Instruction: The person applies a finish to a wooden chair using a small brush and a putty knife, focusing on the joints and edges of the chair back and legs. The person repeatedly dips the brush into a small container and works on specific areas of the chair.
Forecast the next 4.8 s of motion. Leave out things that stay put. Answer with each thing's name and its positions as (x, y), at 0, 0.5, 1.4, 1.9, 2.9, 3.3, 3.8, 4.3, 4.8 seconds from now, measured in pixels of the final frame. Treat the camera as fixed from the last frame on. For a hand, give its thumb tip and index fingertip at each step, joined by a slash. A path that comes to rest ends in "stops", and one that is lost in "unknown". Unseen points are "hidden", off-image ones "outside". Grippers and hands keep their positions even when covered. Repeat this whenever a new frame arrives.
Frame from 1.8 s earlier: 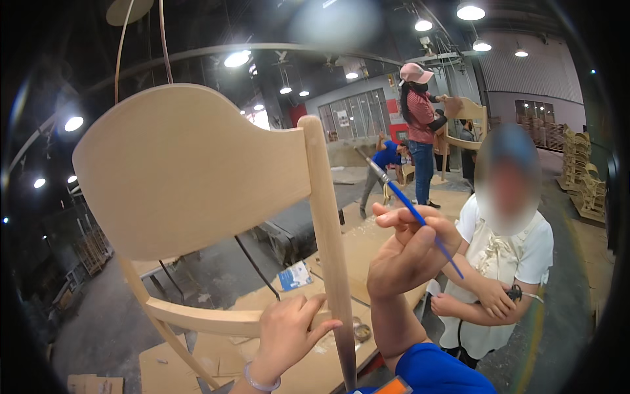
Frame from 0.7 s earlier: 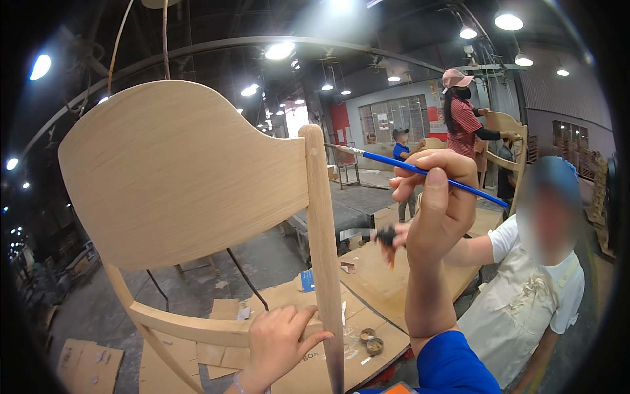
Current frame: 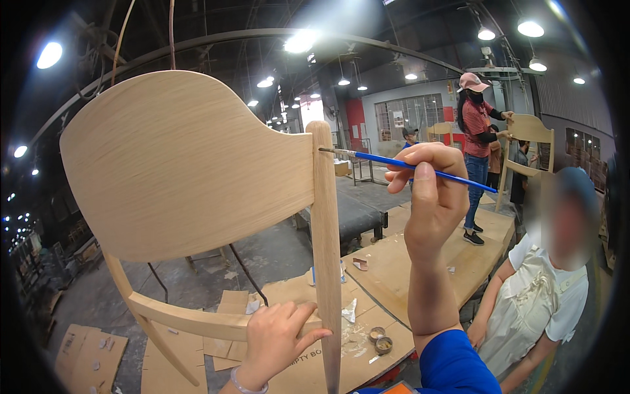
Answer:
small blue paintbrush: (409, 165) (402, 168) (390, 167) (386, 168) (355, 176) (332, 197) (314, 205) (306, 203) (301, 203)
wooden chair back frame: (199, 192) (205, 194) (197, 197) (192, 201) (172, 214) (159, 225) (147, 231) (146, 233) (143, 235)
left hand: (331, 333)/(312, 311) (332, 331)/(313, 309) (326, 330)/(306, 309) (323, 333)/(303, 313) (304, 324)/(283, 307) (296, 327)/(273, 313) (292, 333)/(268, 317) (289, 333)/(265, 318) (285, 334)/(262, 319)
right hand: (420, 166)/(408, 158) (419, 163)/(405, 157) (408, 161)/(392, 157) (394, 162)/(383, 155) (364, 172)/(352, 167) (345, 199)/(337, 191) (323, 203)/(313, 197) (312, 200)/(303, 193) (303, 199)/(298, 195)

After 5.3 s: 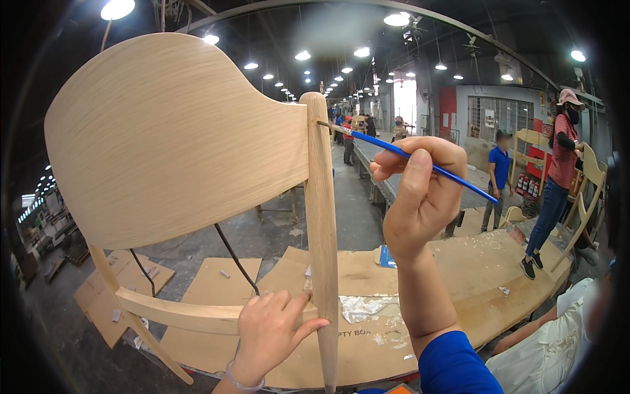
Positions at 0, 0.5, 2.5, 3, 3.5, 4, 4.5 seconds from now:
small blue paintbrush: (409, 157) (404, 155) (326, 144) (357, 132) (393, 205) (360, 312) (259, 223)
wooden chair back frame: (187, 167) (184, 169) (170, 187) (166, 186) (155, 200) (120, 201) (119, 196)
left hand: (329, 325)/(302, 300) (326, 324)/(298, 299) (310, 324)/(289, 300) (310, 314)/(288, 291) (277, 301)/(253, 283) (210, 321)/(192, 294) (223, 320)/(205, 296)
right hand: (413, 150)/(405, 144) (407, 150)/(398, 143) (288, 124)/(305, 116) (327, 118)/(341, 106) (404, 204)/(389, 176) (373, 315)/(362, 308) (266, 232)/(264, 213)

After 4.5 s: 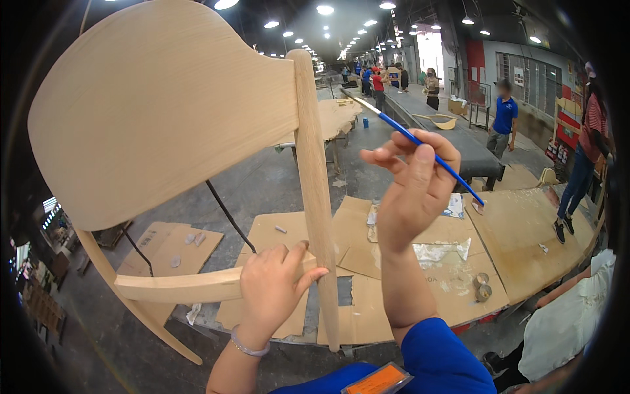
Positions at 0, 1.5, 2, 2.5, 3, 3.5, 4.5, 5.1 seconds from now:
small blue paintbrush: (415, 141) (364, 85) (352, 86) (343, 85) (334, 86) (326, 89) (307, 89) (298, 87)
wooden chair back frame: (175, 140) (172, 141) (168, 145) (167, 147) (164, 149) (161, 150) (150, 157) (148, 160)
left hand: (327, 274)/(299, 249) (324, 257)/(296, 237) (317, 257)/(290, 238) (314, 257)/(288, 236) (309, 257)/(282, 240) (303, 256)/(278, 239) (289, 252)/(266, 234) (285, 251)/(263, 233)
right hand: (428, 150)/(418, 130) (366, 79)/(355, 74) (353, 80)/(342, 74) (346, 79)/(336, 75) (338, 80)/(327, 76) (327, 83)/(320, 79) (303, 84)/(300, 79) (290, 81)/(284, 79)

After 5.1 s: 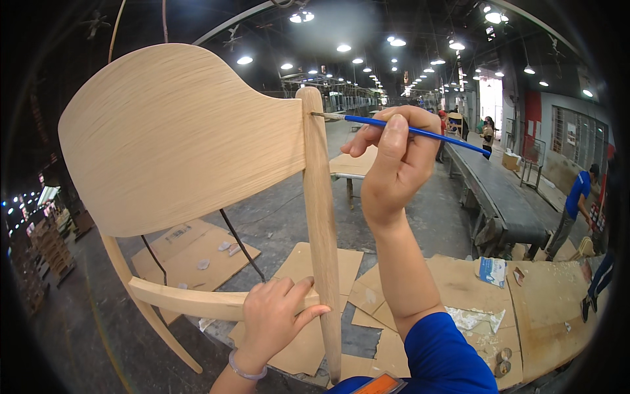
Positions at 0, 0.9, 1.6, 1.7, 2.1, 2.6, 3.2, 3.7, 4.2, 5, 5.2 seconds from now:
small blue paintbrush: (404, 128) (353, 318) (310, 345) (319, 334) (332, 293) (331, 279) (286, 269) (277, 229) (270, 193) (287, 132) (272, 183)
wooden chair back frame: (191, 165) (160, 248) (148, 246) (151, 246) (226, 290) (239, 289) (126, 177) (127, 185) (136, 176) stops
rolled gray sandpaper: (320, 262) (320, 262) (320, 262) (320, 262) (320, 262) (320, 262) (271, 261) (258, 205) (263, 180) (272, 143) (253, 172)
left hand: (329, 310)/(308, 284) (214, 317)/(196, 311) (185, 295)/(170, 278) (185, 291)/(172, 276) (190, 262)/(169, 243) (199, 253)/(175, 246) (197, 271)/(179, 266) (206, 302)/(183, 296) (225, 308)/(203, 298) (227, 292)/(205, 286) (231, 289)/(204, 287)
right hand: (396, 118)/(386, 113) (346, 319)/(349, 325) (308, 344)/(309, 345) (317, 335)/(318, 335) (328, 291)/(329, 293) (324, 279)/(328, 281) (276, 273)/(282, 270) (246, 215)/(251, 210) (237, 190)/(249, 178) (239, 140)/(251, 118) (233, 181)/(244, 157)

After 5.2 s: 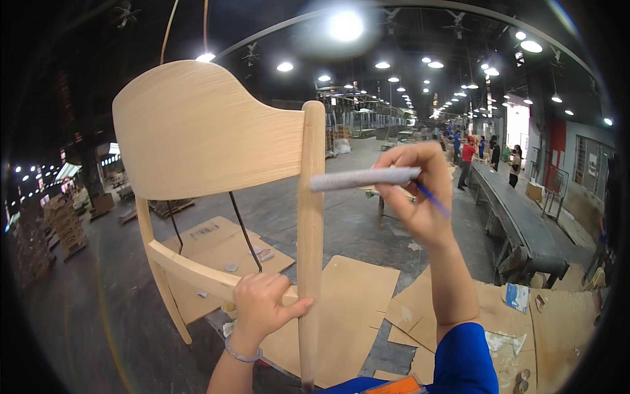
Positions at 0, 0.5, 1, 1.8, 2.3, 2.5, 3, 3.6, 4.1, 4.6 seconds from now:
small blue paintbrush: (425, 192) (384, 240) (359, 232) (375, 190) (348, 132) (331, 135) (333, 152) (328, 150) (328, 146) (325, 142)
rolled gray sandpaper: (364, 178) (341, 195) (324, 192) (338, 165) (330, 118) (320, 114) (315, 119) (319, 115) (317, 115) (313, 114)
left hand: (316, 301)/(278, 298) (319, 299)/(285, 292) (314, 291)/(287, 282) (310, 288)/(283, 280) (307, 287)/(277, 282) (308, 287)/(277, 282) (311, 282)/(278, 283) (310, 276)/(275, 281) (308, 271)/(276, 277) (306, 264)/(275, 272)
right hand: (375, 184)/(398, 162) (373, 211)/(351, 197) (334, 220)/(340, 208) (331, 184)/(340, 167) (319, 126)/(320, 112) (311, 119)/(302, 108) (321, 121)/(300, 117) (318, 123)/(298, 120) (312, 120)/(298, 117) (317, 118)/(294, 116)

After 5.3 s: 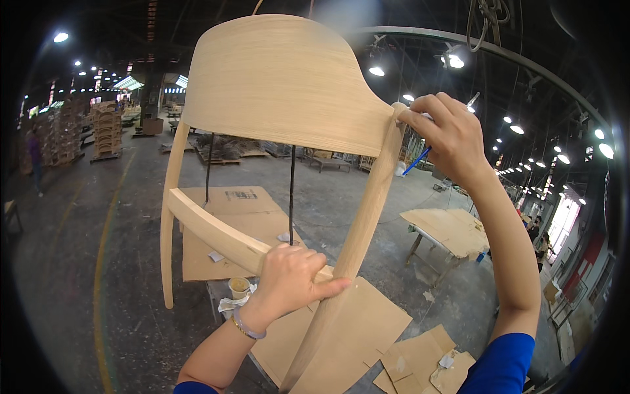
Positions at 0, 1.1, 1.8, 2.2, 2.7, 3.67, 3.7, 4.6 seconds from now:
small blue paintbrush: (425, 154) (400, 198) (363, 207) (307, 270) (309, 255) (379, 170) (375, 170) (344, 147)
wooden chair back frame: (282, 118) (269, 124) (262, 132) (260, 133) (258, 138) (253, 125) (252, 125) (239, 120)
rolled gray sandpaper: (408, 117) (380, 166) (350, 174) (296, 255) (296, 250) (296, 243) (295, 242) (281, 236)
left hand: (348, 283)/(308, 277) (328, 268)/(299, 259) (307, 272)/(285, 257) (300, 263)/(298, 233) (305, 259)/(307, 236) (285, 238)/(289, 223) (285, 238)/(288, 224) (267, 228)/(272, 216)
right hand: (427, 126)/(406, 113) (398, 170)/(381, 161) (366, 182)/(353, 172) (301, 258)/(310, 257) (302, 253)/(305, 250) (383, 173)/(382, 164) (374, 168)/(374, 161) (338, 138)/(340, 137)

